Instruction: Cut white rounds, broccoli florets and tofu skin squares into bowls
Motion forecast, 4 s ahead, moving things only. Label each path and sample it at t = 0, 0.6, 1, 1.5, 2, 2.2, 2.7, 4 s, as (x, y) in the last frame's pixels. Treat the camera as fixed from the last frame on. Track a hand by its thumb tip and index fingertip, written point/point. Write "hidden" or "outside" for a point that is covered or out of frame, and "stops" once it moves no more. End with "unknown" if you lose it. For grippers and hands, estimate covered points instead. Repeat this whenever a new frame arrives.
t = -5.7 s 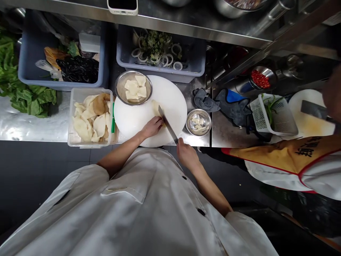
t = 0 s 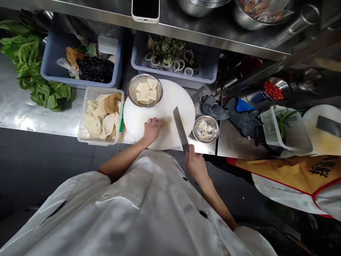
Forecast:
steel cleaver with black handle: (181, 131) (170, 131) (168, 132) (162, 135) (157, 142) (156, 142) (173, 141) (207, 146)
pale tofu skin piece: (161, 123) (162, 122) (163, 122) (163, 124) (162, 124) (162, 124) (160, 124) (145, 89)
left hand: (160, 125)/(161, 124) (161, 126)/(163, 123) (154, 130)/(157, 128) (156, 130)/(158, 128) (148, 134)/(151, 134) (148, 134)/(151, 134) (141, 123)/(144, 120) (156, 124)/(160, 121)
right hand: (187, 153)/(188, 148) (180, 152)/(178, 148) (179, 157)/(177, 154) (174, 158)/(171, 154) (172, 165)/(169, 161) (171, 165)/(166, 161) (178, 161)/(179, 160) (204, 160)/(205, 161)

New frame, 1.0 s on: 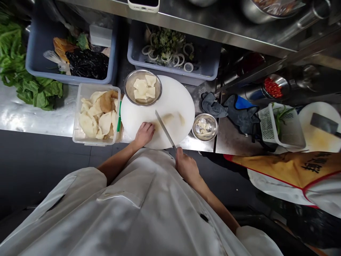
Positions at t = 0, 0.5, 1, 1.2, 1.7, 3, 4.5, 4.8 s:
steel cleaver with black handle: (167, 132) (161, 134) (156, 142) (155, 142) (172, 141) (206, 146) (176, 119) (177, 119)
pale tofu skin piece: (161, 121) (162, 123) (161, 122) (160, 123) (158, 123) (142, 87) hidden hidden
left hand: (153, 130)/(156, 128) (154, 130)/(157, 127) (146, 134)/(149, 134) (147, 134)/(150, 134) (140, 122)/(142, 120) (154, 123)/(159, 120) (110, 135)/(108, 132) (110, 134)/(106, 134)
right hand: (178, 157)/(177, 153) (174, 158)/(170, 154) (172, 166)/(168, 161) (170, 166)/(166, 161) (178, 160)/(178, 160) (203, 159)/(204, 160) (179, 137)/(179, 135) (181, 137)/(181, 136)

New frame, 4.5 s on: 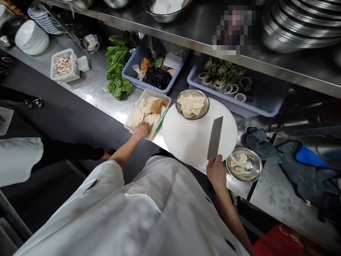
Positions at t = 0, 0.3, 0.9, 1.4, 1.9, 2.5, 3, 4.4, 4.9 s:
steel cleaver with black handle: (215, 141) (216, 141) (217, 141) (221, 159) (211, 166) (209, 167) (220, 182) (232, 171) (226, 157)
pale tofu skin piece: hidden (141, 128) (166, 123) (210, 137) (205, 136) (205, 136) (206, 138) (208, 133) (208, 135)
left hand: (148, 131)/(147, 128) (148, 131)/(145, 129) (172, 128)/(168, 131) (200, 147)/(207, 147) (199, 151)/(202, 149) (200, 151)/(201, 151) (202, 150)/(207, 151) (211, 151)/(209, 146) (203, 146)/(205, 148)
right hand: (213, 160)/(212, 158) (214, 161)/(214, 160) (215, 160)/(214, 159) (221, 182)/(220, 179) (215, 195)/(213, 193) (211, 190)/(209, 190) (220, 207)/(217, 206) (227, 190)/(226, 193) (225, 179)/(223, 177)

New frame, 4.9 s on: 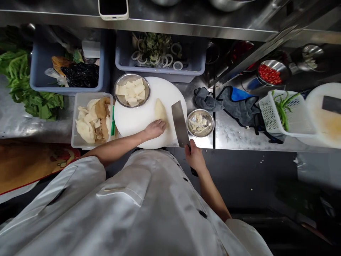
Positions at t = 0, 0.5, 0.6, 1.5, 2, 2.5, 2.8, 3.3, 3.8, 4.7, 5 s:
steel cleaver with black handle: (181, 127) (172, 126) (172, 126) (168, 117) (200, 131) (200, 136) (182, 130) (187, 130) (193, 160) (180, 130) (172, 127)
pale tofu skin piece: (161, 115) (160, 114) (160, 114) (160, 114) (141, 121) (139, 120) (139, 120) (139, 120) (139, 120) (155, 120) (156, 119)
thin tofu skin trimming: hidden hidden hidden hidden (167, 117) (171, 115) (162, 114) (165, 113) (196, 119) hidden hidden
left hand: (162, 127)/(165, 127) (162, 126)/(164, 125) (163, 126)/(165, 125) (163, 127)/(167, 125) (153, 126)/(154, 125) (168, 112)/(169, 112) (157, 117)/(160, 116) (161, 115)/(163, 113) (192, 120)/(194, 117) (151, 129)/(157, 120) (158, 122)/(161, 118)
right hand: (186, 146)/(185, 145) (176, 146)/(176, 144) (175, 146)/(175, 144) (171, 138)/(172, 136) (194, 152)/(194, 152) (197, 157)/(196, 156) (186, 153)/(185, 151) (189, 150)/(189, 148) (196, 180)/(194, 180) (186, 150)/(188, 147) (181, 148)/(181, 143)

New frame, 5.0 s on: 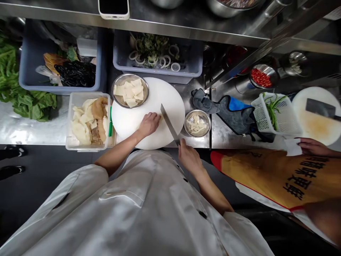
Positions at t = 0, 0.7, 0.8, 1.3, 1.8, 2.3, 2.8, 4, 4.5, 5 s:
steel cleaver with black handle: (171, 127) (170, 123) (181, 127) (183, 132) (161, 133) (162, 129) (161, 124) (146, 136) (148, 137) (173, 135)
left hand: (157, 122)/(159, 119) (157, 123)/(160, 118) (153, 125)/(159, 119) (152, 128)/(156, 122) (152, 129)/(155, 122) (152, 128)/(155, 122) (150, 129)/(153, 125) (141, 131)/(144, 131) (141, 131)/(142, 131) (158, 126)/(163, 118)
right hand: (180, 148)/(180, 143) (175, 144)/(176, 138) (184, 144)/(184, 141) (185, 154)/(185, 153) (173, 157)/(169, 151) (176, 155)/(171, 150) (170, 146)/(170, 144) (165, 162)/(161, 158) (158, 151)/(157, 149) (176, 149)/(178, 149)

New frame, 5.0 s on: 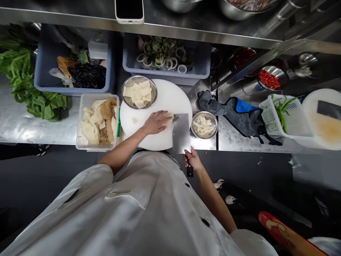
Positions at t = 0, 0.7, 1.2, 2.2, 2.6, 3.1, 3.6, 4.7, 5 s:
steel cleaver with black handle: (182, 137) (160, 133) (176, 123) (186, 126) (183, 116) (169, 113) (165, 117) (174, 121) (170, 125)
pale tofu skin piece: (166, 117) (143, 102) (142, 89) hidden hidden hidden hidden hidden hidden
left hand: (165, 127)/(170, 119) (153, 108)/(150, 99) (134, 73)/(129, 74) (137, 126)/(136, 118) (146, 130)/(147, 124) (159, 135)/(160, 132) (154, 137)/(155, 131) (99, 126)/(104, 125) (106, 125)/(112, 124)
right hand: (184, 150)/(185, 151) (168, 146)/(169, 146) (181, 144)/(180, 141) (190, 143)/(189, 141) (187, 130)/(188, 128) (173, 131)/(177, 126) (151, 135)/(150, 131) (178, 141)/(181, 135) (177, 147)/(180, 145)

